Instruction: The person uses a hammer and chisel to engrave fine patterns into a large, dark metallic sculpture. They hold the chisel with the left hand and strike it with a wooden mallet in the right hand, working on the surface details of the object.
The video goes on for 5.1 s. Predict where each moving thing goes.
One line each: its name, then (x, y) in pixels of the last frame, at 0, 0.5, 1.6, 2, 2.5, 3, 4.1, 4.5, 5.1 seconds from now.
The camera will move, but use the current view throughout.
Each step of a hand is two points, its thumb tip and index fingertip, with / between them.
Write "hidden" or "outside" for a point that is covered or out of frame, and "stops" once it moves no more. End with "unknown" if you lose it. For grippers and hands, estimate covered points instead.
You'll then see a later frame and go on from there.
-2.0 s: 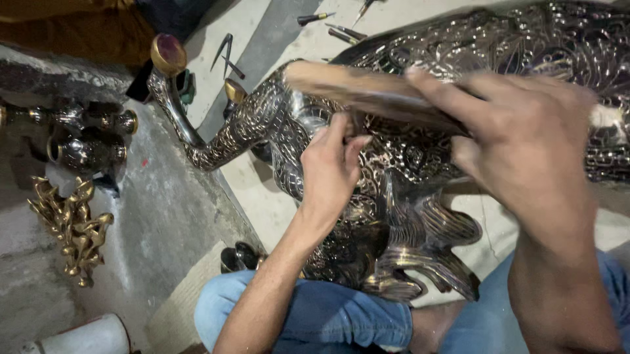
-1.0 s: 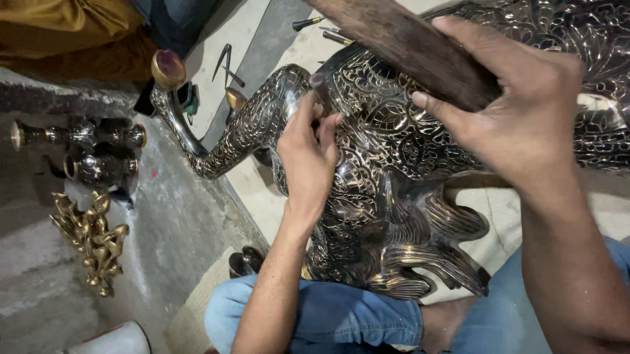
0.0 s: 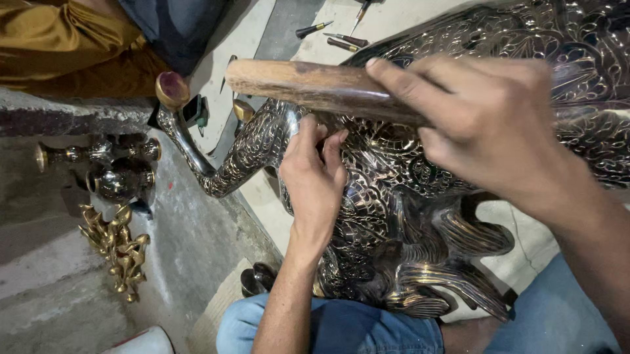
wooden mallet stick: (340, 90) (345, 97) (335, 49) (351, 87) (348, 88) (345, 40) (400, 34) (317, 69) (362, 62)
small metal chisel: (321, 128) (324, 132) (323, 114) (326, 125) (327, 127) (332, 113) (335, 116) (335, 120) (330, 112)
left hand: (337, 133)/(324, 127) (332, 137)/(324, 128) (331, 140)/(322, 117) (329, 141)/(321, 110) (331, 143)/(327, 115) (329, 144)/(328, 112) (339, 143)/(331, 116) (338, 143)/(332, 120) (337, 136)/(327, 111)
right hand: (427, 97)/(374, 65) (434, 104)/(381, 71) (445, 106)/(398, 85) (436, 109)/(378, 61) (425, 89)/(380, 36) (441, 92)/(404, 47) (465, 110)/(423, 55) (395, 73)/(354, 35) (480, 116)/(444, 42)

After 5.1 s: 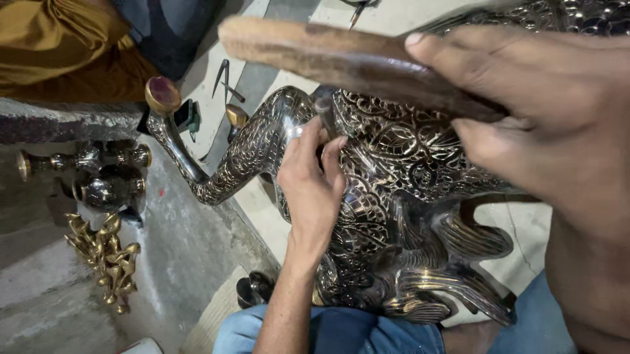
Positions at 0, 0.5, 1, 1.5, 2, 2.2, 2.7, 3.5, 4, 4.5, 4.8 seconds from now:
wooden mallet stick: (359, 67) (331, 86) (430, 47) (305, 79) (310, 92) (336, 110) (323, 89) (349, 97) (357, 93) (404, 44) (370, 75)
small metal chisel: (326, 117) (328, 126) (320, 134) (326, 131) (330, 135) (331, 138) (332, 132) (343, 133) (346, 129) (346, 118) (346, 119)
left hand: (334, 141)/(323, 116) (331, 145)/(325, 118) (335, 154)/(322, 140) (332, 158)/(324, 134) (327, 155)/(324, 128) (327, 155)/(329, 132) (343, 151)/(332, 136) (342, 151)/(342, 132) (349, 147)/(347, 125) (349, 148)/(345, 129) (344, 150)/(346, 124)
right hand: (478, 119)/(442, 46) (421, 95)/(382, 72) (436, 94)/(416, 35) (439, 117)/(395, 62) (418, 109)/(375, 75) (429, 118)/(369, 81) (414, 114)/(390, 69) (449, 121)/(401, 81) (461, 115)/(400, 63) (471, 97)/(435, 37) (446, 108)/(418, 46)

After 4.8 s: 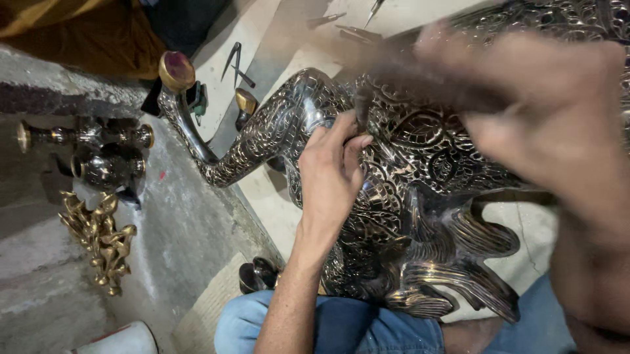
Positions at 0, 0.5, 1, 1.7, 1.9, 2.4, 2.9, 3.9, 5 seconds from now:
wooden mallet stick: (394, 64) (369, 44) (378, 81) (335, 108) (354, 105) (322, 54) (340, 61) (354, 99) (366, 99)
small metal chisel: (361, 109) (362, 112) (352, 120) (341, 139) (344, 134) (347, 123) (350, 117) (360, 131) (354, 128)
left hand: (357, 141)/(361, 114) (359, 142)/(358, 121) (354, 140)/(349, 117) (346, 149)/(345, 131) (353, 145)/(349, 136) (345, 147)/(343, 123) (345, 150)/(347, 121) (350, 151)/(359, 128) (352, 161)/(370, 130)
right hand: (468, 103)/(447, 37) (473, 106)/(438, 41) (482, 117)/(434, 52) (438, 106)/(380, 76) (450, 105)/(384, 69) (446, 79)/(393, 37) (467, 105)/(429, 36) (474, 123)/(411, 83) (474, 121)/(410, 70)

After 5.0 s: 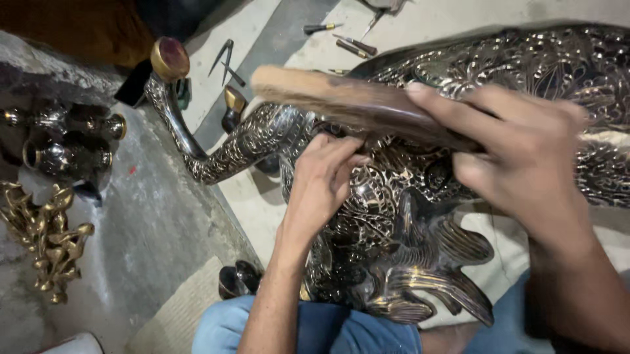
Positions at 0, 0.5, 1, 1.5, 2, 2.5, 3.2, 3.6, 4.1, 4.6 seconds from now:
wooden mallet stick: (364, 106) (390, 83) outside outside (616, 250) (565, 214) (562, 199) (574, 202) outside outside
small metal chisel: (346, 135) (342, 121) (481, 139) (508, 198) (500, 205) (501, 200) (496, 199) (504, 198) stops
left hand: (342, 167)/(362, 137) (354, 144)/(349, 139) (457, 171)/(466, 142) (461, 181)/(494, 176) (461, 188)/(499, 182) (471, 186)/(505, 179) (476, 181)/(509, 186) (475, 181)/(516, 183) (463, 172)/(502, 174) (464, 174)/(501, 175)
right hand: (461, 135)/(410, 82) (497, 137)/(476, 76) (521, 220)/(562, 206) (547, 265)/(583, 265) (565, 266)/(594, 254) (553, 256)/(614, 233) (564, 255)/(595, 258) (564, 261)/(607, 241) (566, 248)/(592, 246) (557, 254)/(598, 234)

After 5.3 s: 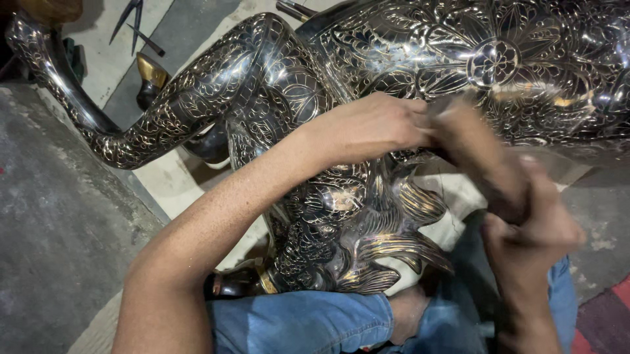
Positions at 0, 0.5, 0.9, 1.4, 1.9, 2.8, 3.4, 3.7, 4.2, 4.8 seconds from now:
wooden mallet stick: (480, 157) (480, 156) (557, 149) (571, 164) (529, 157) (488, 147) (484, 154) (564, 165) (499, 153) (522, 142)
small metal chisel: (437, 150) (438, 150) (448, 142) (451, 145) (450, 149) (443, 143) (436, 143) (448, 146) (445, 147) (445, 92)
left hand: (418, 139)/(428, 142) (418, 137)/(432, 135) (401, 129)/(450, 125) (398, 132)/(448, 128) (413, 130)/(452, 130) (414, 122)/(454, 126) (425, 125)/(450, 129) (407, 126)/(439, 129) (416, 125)/(444, 129) (435, 116)/(456, 90)
right hand: (491, 203)/(523, 171) (487, 198)/(517, 172) (483, 192)/(527, 183) (494, 196)/(552, 186) (488, 194)/(550, 166) (494, 190)/(564, 162) (494, 198)/(536, 176) (490, 193)/(546, 164) (494, 193)/(525, 171) (476, 178)/(515, 165)

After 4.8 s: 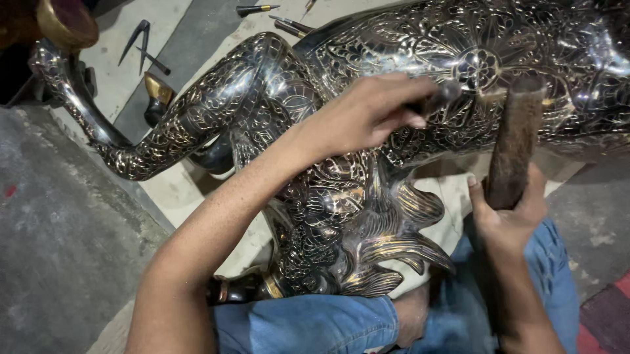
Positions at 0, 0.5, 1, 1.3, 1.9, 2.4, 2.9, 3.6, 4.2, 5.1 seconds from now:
wooden mallet stick: (516, 143) (555, 150) (586, 150) (580, 140) (571, 139) (470, 126) (562, 141) (455, 136) (578, 178) (533, 169)
small metal chisel: (437, 97) (445, 129) (446, 132) (449, 133) (447, 136) (433, 134) (442, 136) stops
left hand: (429, 120)/(447, 95) (402, 133)/(443, 117) (402, 121)/(443, 118) (394, 121)/(435, 117) (392, 123)/(433, 121) (401, 115)/(442, 122) (391, 126)/(431, 124) (401, 120)/(422, 128) (393, 123)/(432, 123) (398, 123)/(438, 119)
right hand: (473, 180)/(510, 165) (489, 188)/(528, 174) (525, 175)/(608, 154) (508, 181)/(556, 128) (509, 181)/(554, 133) (496, 171)/(521, 142) (498, 166)/(543, 133) (508, 185)/(549, 145) (492, 169)/(562, 119) (485, 173)/(558, 130)

